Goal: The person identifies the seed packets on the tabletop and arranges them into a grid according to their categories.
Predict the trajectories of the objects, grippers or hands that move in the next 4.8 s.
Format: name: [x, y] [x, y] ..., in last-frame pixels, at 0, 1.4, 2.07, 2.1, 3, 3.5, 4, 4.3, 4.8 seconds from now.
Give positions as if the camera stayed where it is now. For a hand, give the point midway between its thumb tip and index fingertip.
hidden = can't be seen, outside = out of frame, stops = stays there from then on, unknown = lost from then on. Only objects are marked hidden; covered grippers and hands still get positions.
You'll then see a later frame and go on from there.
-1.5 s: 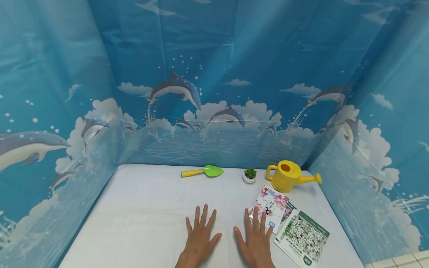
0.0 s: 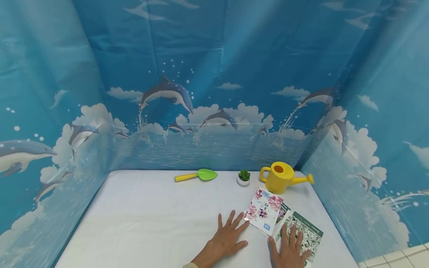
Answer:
white seed packet with pink blossoms: [264, 211] [256, 213] [252, 215] [252, 215] [243, 220] [240, 223] [237, 226] [233, 227] [229, 230]
left hand: [255, 232] [250, 239] [247, 240] [247, 241] [246, 241] [245, 241] [244, 242] [241, 243] [240, 243]

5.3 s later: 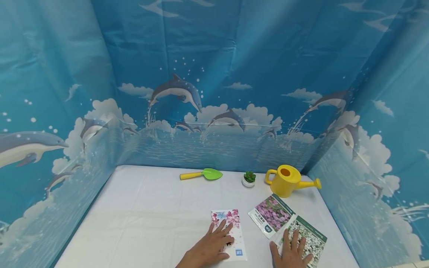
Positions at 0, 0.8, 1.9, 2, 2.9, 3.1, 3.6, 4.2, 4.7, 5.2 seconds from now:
white seed packet with pink blossoms: [227, 234] [219, 240] [207, 247] [206, 247] [201, 251] stops
purple flower seed packet: [272, 216] [272, 216] [272, 216] [272, 216] [272, 216] [272, 216] [272, 216] [269, 216] [267, 216] [260, 217]
left hand: [239, 250] [231, 252] [220, 258] [219, 258] [214, 263] stops
right hand: [285, 239] [282, 236] [279, 230] [278, 230] [275, 223] [275, 221] [275, 217] unknown

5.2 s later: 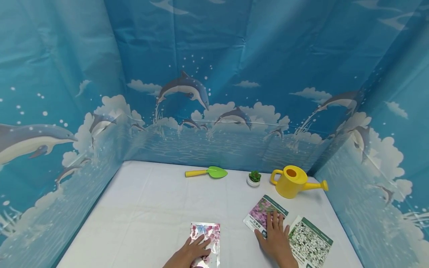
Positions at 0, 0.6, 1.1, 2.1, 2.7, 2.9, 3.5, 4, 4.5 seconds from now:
purple flower seed packet: [265, 217] [256, 218] [248, 220] [242, 229] [240, 236] [239, 238] [238, 242] [238, 246] [238, 247]
right hand: [268, 222] [259, 224] [253, 228] [246, 239] [243, 243] [242, 244] [242, 251] [240, 252] [240, 254]

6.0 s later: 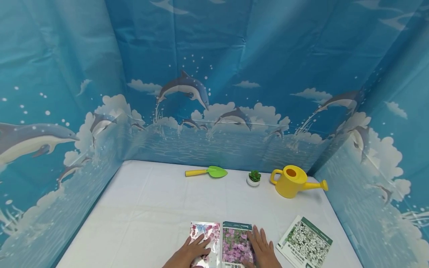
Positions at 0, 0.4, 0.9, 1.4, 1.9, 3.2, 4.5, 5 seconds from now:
white flower seed packet with green header: [307, 244] [307, 244] [307, 244] [307, 244] [306, 245] [293, 236] [277, 222] [271, 217]
right hand: [251, 244] [269, 238] [297, 240] [309, 243] [311, 245] [297, 239] [282, 223] [275, 217]

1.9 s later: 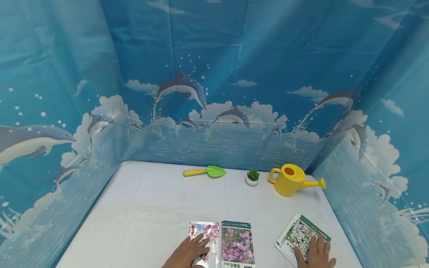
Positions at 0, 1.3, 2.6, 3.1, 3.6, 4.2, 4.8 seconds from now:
white flower seed packet with green header: [305, 243] [292, 234] [276, 221] [270, 215] [266, 211] [260, 207] [252, 205]
right hand: [310, 243] [296, 237] [281, 221] [274, 216] [270, 210] [264, 208] [257, 207]

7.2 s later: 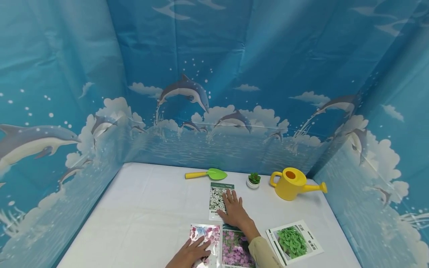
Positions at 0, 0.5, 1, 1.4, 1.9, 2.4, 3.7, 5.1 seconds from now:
white flower seed packet with green header: [222, 202] [217, 201] [214, 201] [212, 201] [209, 201] stops
left hand: [218, 261] [218, 261] [218, 260] [218, 259] [218, 260] [218, 261] [212, 236] [207, 211]

